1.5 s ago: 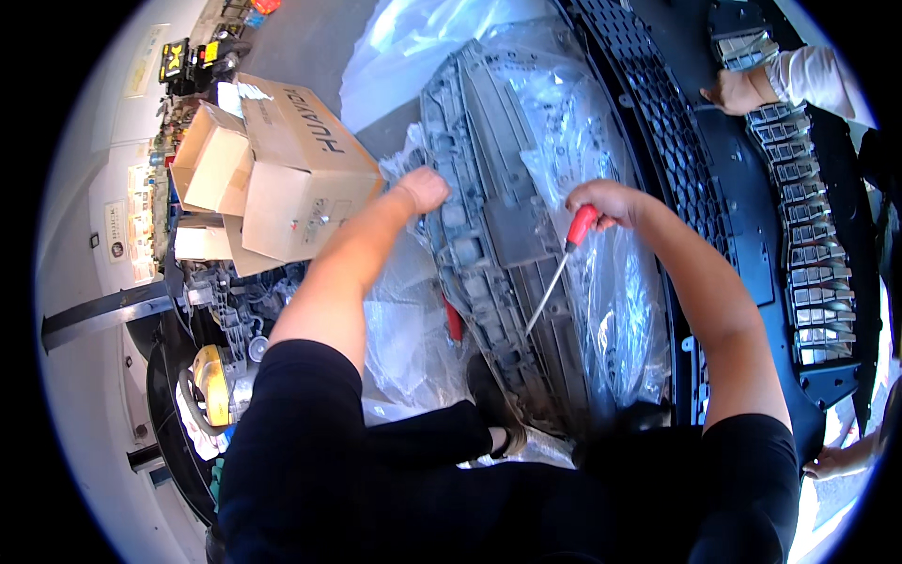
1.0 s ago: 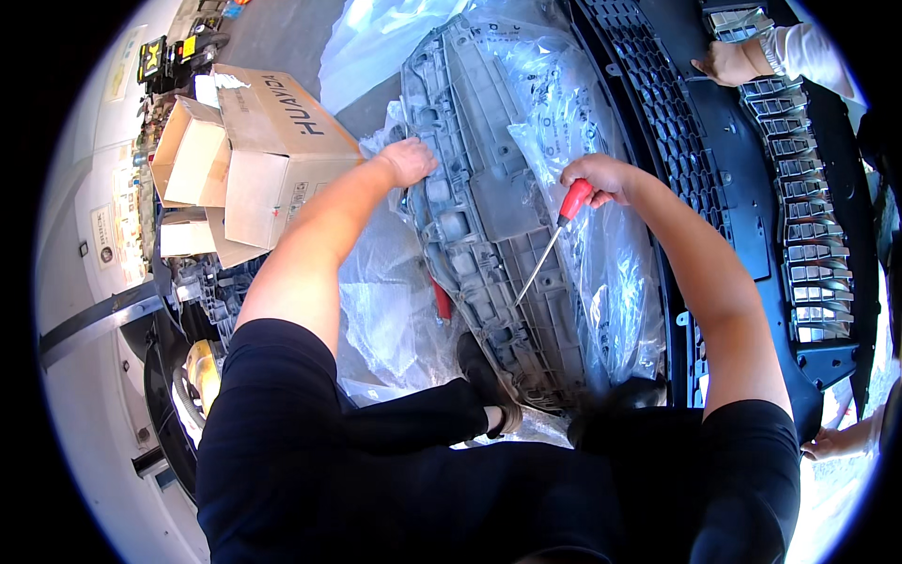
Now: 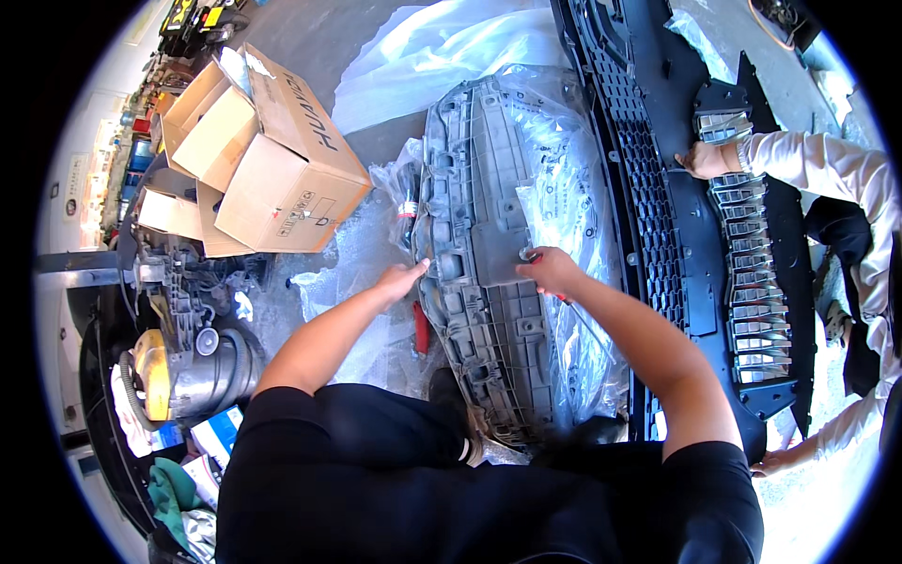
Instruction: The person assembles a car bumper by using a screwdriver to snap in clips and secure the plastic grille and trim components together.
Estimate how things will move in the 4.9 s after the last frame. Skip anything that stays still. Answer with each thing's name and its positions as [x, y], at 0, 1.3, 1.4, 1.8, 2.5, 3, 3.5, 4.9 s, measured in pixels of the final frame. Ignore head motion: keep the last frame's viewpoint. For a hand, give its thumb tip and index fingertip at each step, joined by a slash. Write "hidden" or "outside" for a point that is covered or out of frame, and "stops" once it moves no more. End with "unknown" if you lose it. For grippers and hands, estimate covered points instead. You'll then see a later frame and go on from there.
red-handled screwdriver: [568, 302] [650, 117] [669, 103] [770, 266] [821, 278] [836, 282] [866, 272] [676, 320]
gray ribbed plastic grille cover panel: [486, 261] [576, 152] [605, 146] [721, 242] [786, 266] [774, 233] [810, 201] [820, 501]
long thin gray trim strip: [421, 254] [385, 205] [366, 186] [332, 151] [391, 202] [394, 224] [400, 227] [378, 238]
left hand: [424, 259]/[413, 277] [371, 175]/[363, 186] [353, 165]/[342, 175] [315, 147]/[303, 158] [385, 201]/[375, 223] [383, 258]/[363, 284] [402, 262]/[392, 286] [407, 333]/[376, 328]
right hand: [522, 267]/[532, 262] [614, 125]/[635, 128] [640, 121]/[660, 122] [753, 272]/[762, 268] [811, 287]/[818, 285] [808, 244]/[813, 243] [838, 214]/[842, 215] [658, 318]/[664, 308]

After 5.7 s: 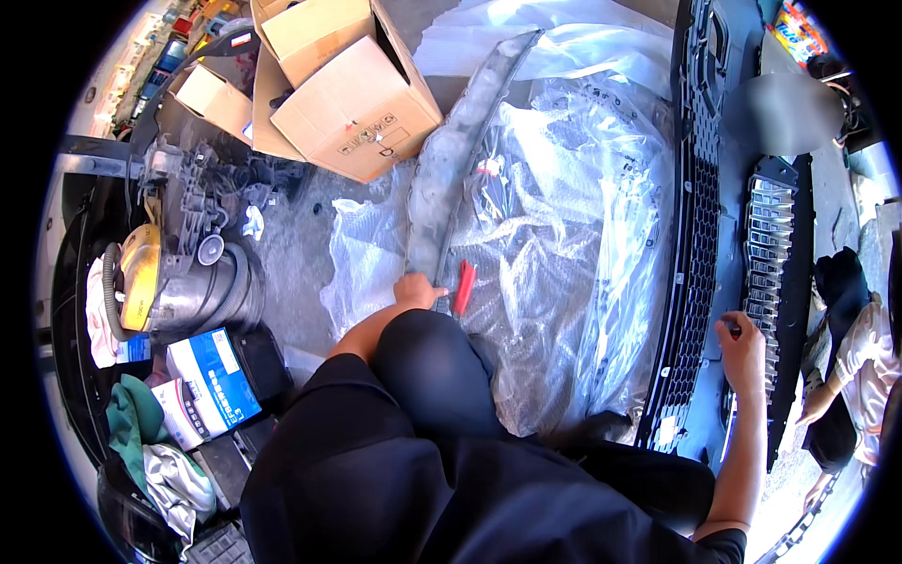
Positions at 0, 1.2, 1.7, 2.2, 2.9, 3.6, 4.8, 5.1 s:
red-handled screwdriver: [734, 333] [695, 375] [719, 370] [732, 360] [744, 358] [761, 339] [770, 370] [752, 323]
gray ribbed plastic grille cover panel: [801, 525] [801, 525] [801, 525] [801, 525] [801, 525] [801, 525] [831, 498] [868, 409]
long thin gray trim strip: [435, 197] [474, 176] [603, 33] stops
left hand: [446, 293]/[420, 286] [553, 173]/[528, 187] [781, 280]/[766, 275] [741, 347]/[731, 324] [736, 370]/[728, 350] [749, 359]/[743, 340] [755, 386]/[757, 362] [745, 336]/[744, 308]
right hand: [722, 322]/[724, 319] [685, 335]/[681, 338] [729, 316]/[721, 337] [763, 306]/[745, 319] [783, 461]/[775, 455] [743, 545]/[744, 517] [767, 411]/[741, 407] [805, 379]/[818, 382]

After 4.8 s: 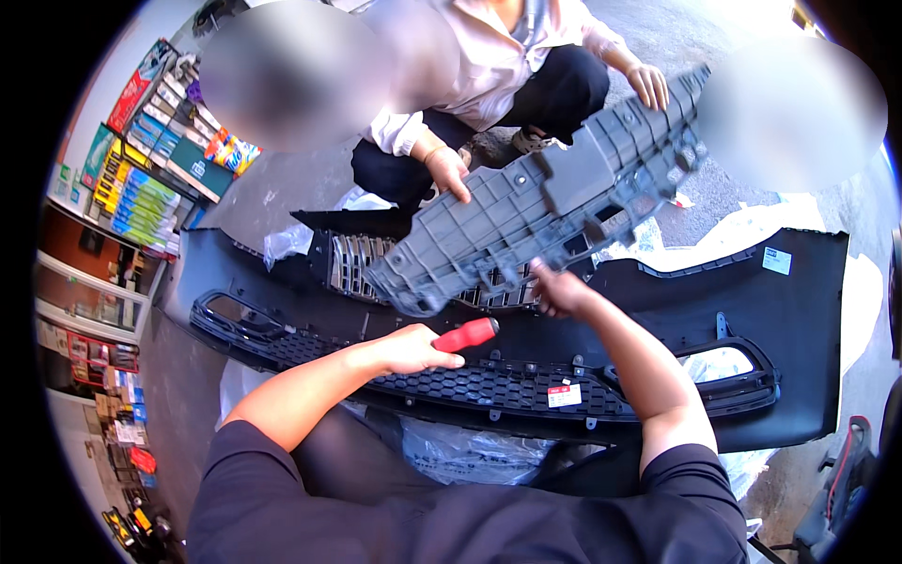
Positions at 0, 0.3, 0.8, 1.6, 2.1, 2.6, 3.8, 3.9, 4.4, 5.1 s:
red-handled screwdriver: [444, 343] [406, 370] [378, 369] [356, 323] [337, 315] [302, 310] [317, 355] [321, 358] [335, 364] [336, 363]
gray ribbed plastic grille cover panel: [557, 197] [499, 248] [508, 285] [415, 205] [421, 208] [365, 267] [400, 221] [408, 205] [422, 199] [420, 198]
left hand: [461, 365]/[434, 369] [412, 389]/[395, 380] [383, 382]/[374, 382] [369, 328]/[358, 342] [351, 316]/[343, 330] [307, 303]/[320, 308] [326, 346]/[331, 359] [331, 348]/[337, 362] [345, 358]/[348, 373] [346, 357]/[349, 373]
right hand: [532, 267]/[537, 299] [466, 245]/[470, 215] [510, 265]/[521, 241] [413, 203]/[415, 191] [415, 197]/[418, 185] [366, 249]/[374, 235] [391, 215]/[396, 202] [401, 202]/[405, 188] [411, 186]/[413, 173] [412, 186]/[415, 173]

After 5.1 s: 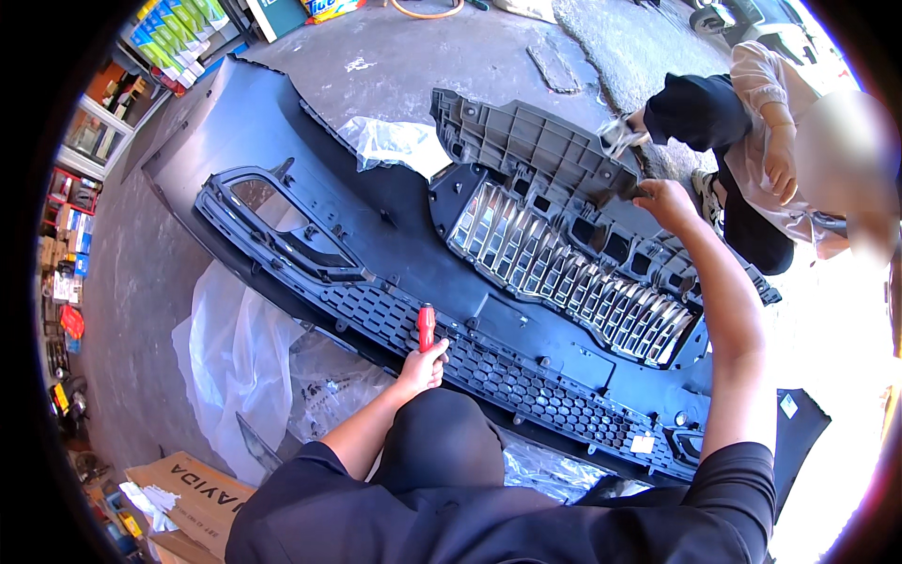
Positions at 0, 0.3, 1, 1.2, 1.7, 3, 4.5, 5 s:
right hand: [638, 205]/[640, 189] [640, 204]/[642, 187] [650, 213]/[653, 197] [650, 215]/[653, 198] [633, 201]/[637, 191] [626, 227]/[628, 222] stops

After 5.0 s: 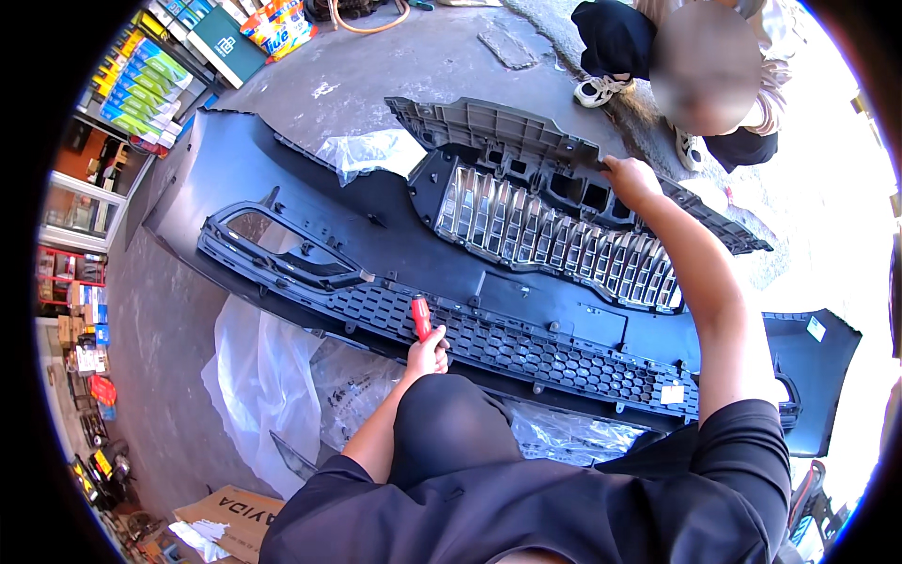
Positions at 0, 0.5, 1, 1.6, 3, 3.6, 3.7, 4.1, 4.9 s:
red-handled screwdriver: [424, 331] [425, 333] [418, 335] [420, 329] [720, 192] [713, 203] [713, 203] [713, 210] [712, 212]
gray ribbed plastic grille cover panel: [578, 166] [571, 166] [575, 167] [592, 169] [682, 216] [681, 226] [679, 225] [675, 224] [670, 222]
left hand: [440, 327]/[442, 345] [443, 327]/[444, 346] [436, 329]/[438, 348] [439, 327]/[439, 345] [714, 210]/[711, 189] [712, 214]/[708, 201] [712, 215]/[709, 203] [710, 215]/[708, 204] [711, 206]/[708, 202]
right hand: [603, 174]/[608, 169] [598, 172]/[603, 168] [601, 174]/[600, 166] [599, 159]/[607, 130] [725, 240]/[739, 232] [723, 241]/[732, 239] [724, 240]/[736, 235] [721, 241]/[739, 237] [696, 249]/[710, 246]

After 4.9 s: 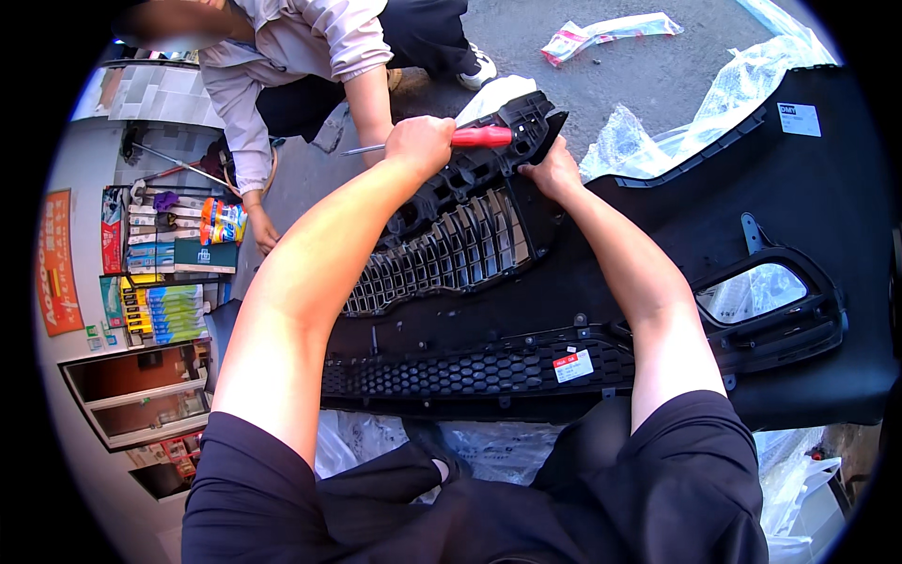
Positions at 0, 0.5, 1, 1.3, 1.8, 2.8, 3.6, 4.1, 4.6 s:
red-handled screwdriver: [458, 137] [467, 133] [468, 134] [472, 136] [473, 140] [372, 408] [366, 379] [347, 331] [372, 317]
gray ribbed plastic grille cover panel: [426, 195] [435, 191] [436, 192] [441, 196] [442, 191] [409, 200] [413, 202] [364, 220] [364, 220]
left hand: [443, 136]/[442, 135] [452, 135]/[450, 135] [453, 136]/[452, 136] [457, 138]/[459, 138] [455, 140]/[457, 138] [392, 411]/[391, 403] [371, 390]/[383, 396] [339, 326]/[359, 354] [367, 311]/[385, 343]
right hand: [521, 168]/[554, 142] [506, 180]/[563, 153] [508, 172]/[555, 161] [515, 168]/[552, 164] [518, 168]/[549, 166] [533, 160]/[567, 155] [551, 161]/[584, 139] [419, 273]/[422, 253] [411, 273]/[417, 252]

